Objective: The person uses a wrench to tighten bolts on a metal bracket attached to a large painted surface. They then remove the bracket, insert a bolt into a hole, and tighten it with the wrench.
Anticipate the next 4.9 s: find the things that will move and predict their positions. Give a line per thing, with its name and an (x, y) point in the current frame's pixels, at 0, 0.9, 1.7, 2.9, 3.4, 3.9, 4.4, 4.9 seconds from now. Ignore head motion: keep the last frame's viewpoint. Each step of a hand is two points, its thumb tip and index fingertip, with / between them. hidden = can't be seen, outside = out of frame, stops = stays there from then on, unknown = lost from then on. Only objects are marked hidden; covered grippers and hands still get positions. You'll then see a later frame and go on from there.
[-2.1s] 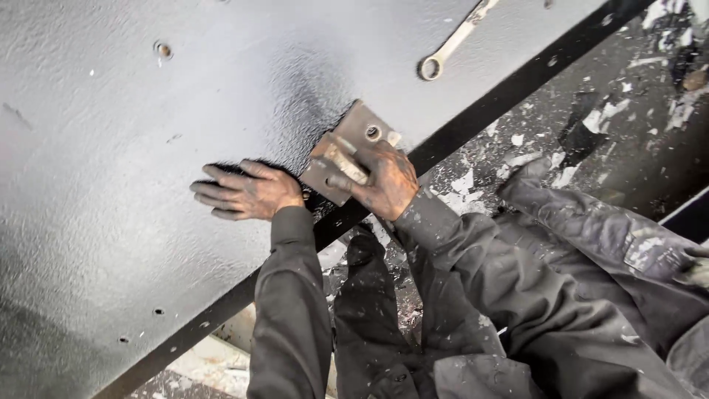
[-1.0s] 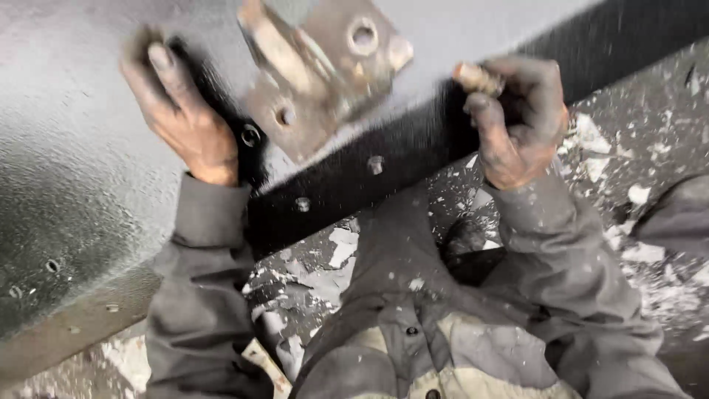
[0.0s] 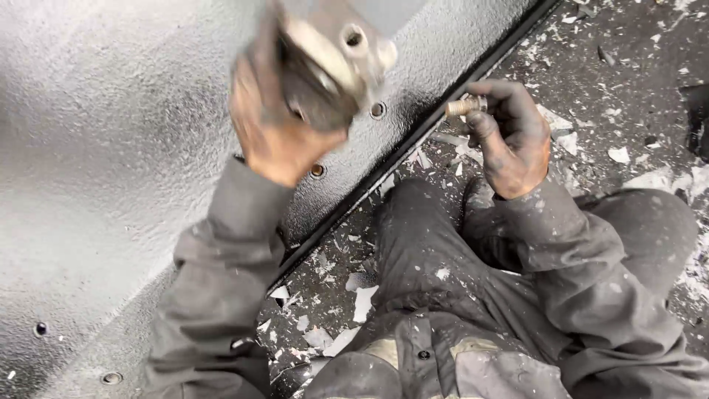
rusty metal bracket: (332, 64) (374, 124) (378, 132) (371, 131) (368, 136) (370, 134) (369, 120) (366, 127)
steel hex bolt: (466, 106) (406, 112) (428, 126) hidden hidden hidden (391, 125) (392, 121)
left hand: (370, 103)/(272, 24) (376, 162)/(359, 110) (387, 177)/(360, 118) (387, 178)/(360, 120) (381, 185)/(359, 123) (379, 186)/(360, 126) (380, 167)/(358, 116) (381, 174)/(360, 122)
right hand: (473, 115)/(473, 90) (406, 126)/(418, 101) (426, 137)/(442, 115) (404, 110)/(391, 100) (408, 129)/(389, 120) (396, 133)/(392, 104) (393, 137)/(395, 101) (405, 118)/(387, 105)

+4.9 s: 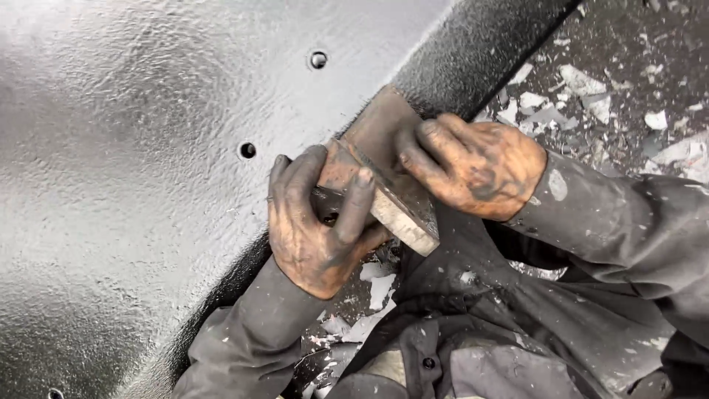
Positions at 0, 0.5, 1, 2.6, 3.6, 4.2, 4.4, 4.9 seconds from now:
steel hex bolt: (410, 149) (411, 144) (409, 145) hidden hidden (412, 146) (407, 147) (452, 129)
right hand: (426, 147)/(403, 134) (401, 160)/(421, 126) (397, 178)/(436, 128) (423, 144)/(416, 132) (427, 152)/(413, 126) (412, 182)/(419, 115) (441, 148)/(418, 137) (397, 154)/(429, 127)

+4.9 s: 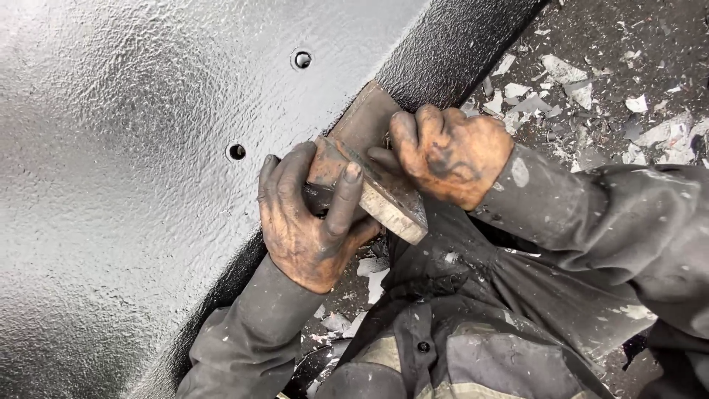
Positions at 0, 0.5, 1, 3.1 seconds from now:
rusty metal bracket: (369, 166) (361, 161) (231, 124) (258, 147)
steel hex bolt: (430, 122) (481, 99) (409, 139) hidden
left hand: (387, 211)/(360, 173) (380, 193)/(343, 174) (307, 171)/(126, 98) (297, 186)/(182, 153)
right hand: (379, 149)/(409, 122) (502, 84)/(501, 96) (412, 154)/(414, 123) (432, 142)/(458, 124)

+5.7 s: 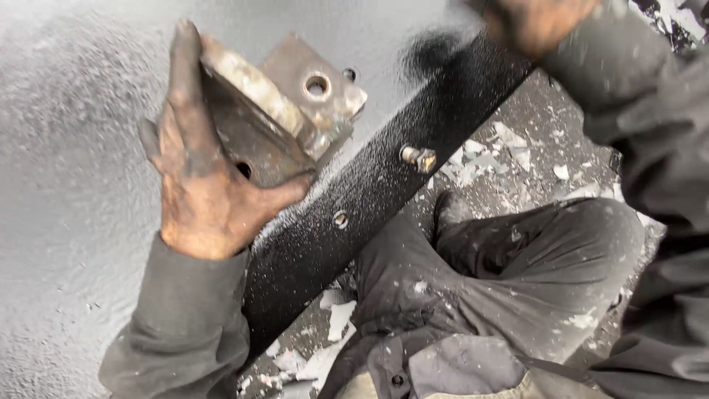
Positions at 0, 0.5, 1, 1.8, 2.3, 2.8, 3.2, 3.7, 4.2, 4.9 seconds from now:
steel hex bolt: (419, 158) (419, 158) (419, 158) (425, 163) (438, 161) (438, 161) (449, 151) (451, 153) (453, 154) (441, 162)
combination wrench: hidden hidden hidden (531, 100) (462, 114) (398, 233) (394, 242) (551, 186) (533, 158) (467, 212)
left hand: (327, 156)/(189, 50) (319, 174)/(199, 32) (320, 162)/(198, 46) (440, 168)/(423, 148) (441, 166)/(423, 157) (456, 138)/(436, 144) (406, 201)/(409, 188) (456, 155)/(436, 140) (437, 170)/(428, 139) (454, 149)/(444, 140)

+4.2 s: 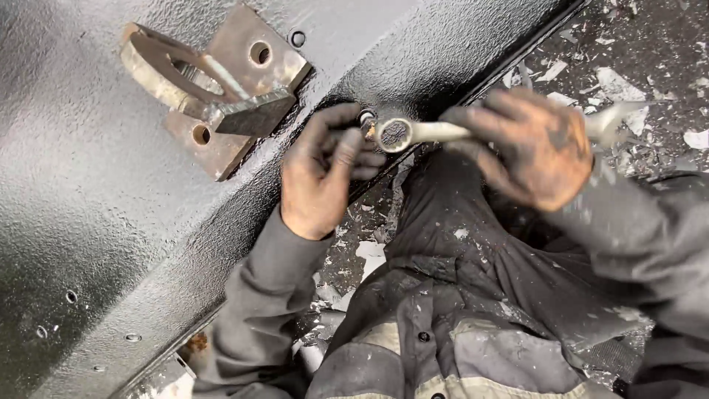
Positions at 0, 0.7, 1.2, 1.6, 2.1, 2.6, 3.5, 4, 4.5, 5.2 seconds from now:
steel hex bolt: (369, 125) (376, 131) (374, 134) (372, 128) (370, 134) (371, 129) (374, 124) (371, 120) (375, 114) (379, 105)
combination wrench: (498, 130) (427, 184) (475, 139) (457, 131) (375, 200) (499, 113) (489, 102) (401, 216) (472, 166) (462, 172)
left hand: (358, 141)/(354, 107) (378, 119)/(371, 109) (367, 129)/(361, 117) (361, 123)/(357, 116) (367, 125)/(371, 111) (368, 128)/(366, 116) (368, 128)/(365, 116) (392, 139)/(357, 96) (383, 126)/(378, 115) (385, 117)/(367, 107)
right hand: (451, 133)/(452, 110) (406, 174)/(414, 161) (443, 140)/(456, 140) (426, 137)/(438, 137) (375, 207)/(359, 220) (450, 129)/(467, 127) (443, 126)/(454, 123) (410, 235)/(400, 241) (468, 174)/(460, 195) (458, 186)/(454, 196)

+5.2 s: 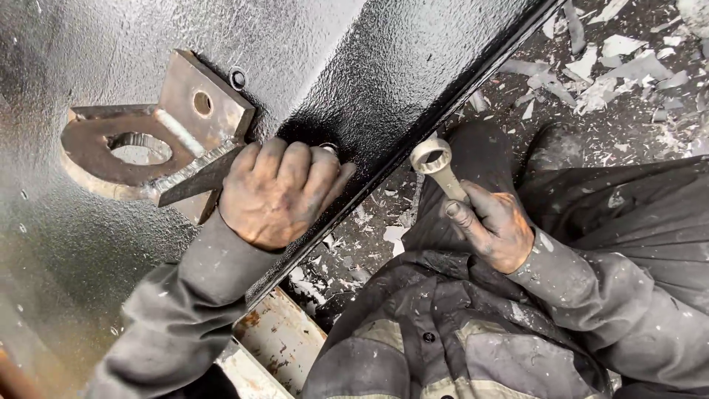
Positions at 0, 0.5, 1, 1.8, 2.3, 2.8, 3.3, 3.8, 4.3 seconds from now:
steel hex bolt: (329, 152) (317, 166) (312, 169) (304, 170) (299, 170) (287, 176) (315, 165) (300, 184) (292, 178)
combination wrench: (454, 191) (401, 227) (182, 293) (158, 282) (167, 284) (166, 286) (173, 284) (169, 284) (165, 286)
left hand: (346, 154)/(320, 151) (347, 265)/(360, 226) (128, 287)/(156, 272) (136, 286)/(161, 275) (139, 285)/(162, 276) (141, 290)/(162, 277) (142, 286)/(163, 275) (141, 285)/(163, 276) (136, 288)/(162, 276)
right hand: (448, 209)/(448, 217) (411, 241)/(404, 230) (304, 169)/(351, 152) (342, 169)/(309, 171) (324, 177)/(325, 155) (325, 190)/(316, 165) (346, 163)/(341, 155) (334, 211)/(318, 142) (336, 172)/(319, 182)

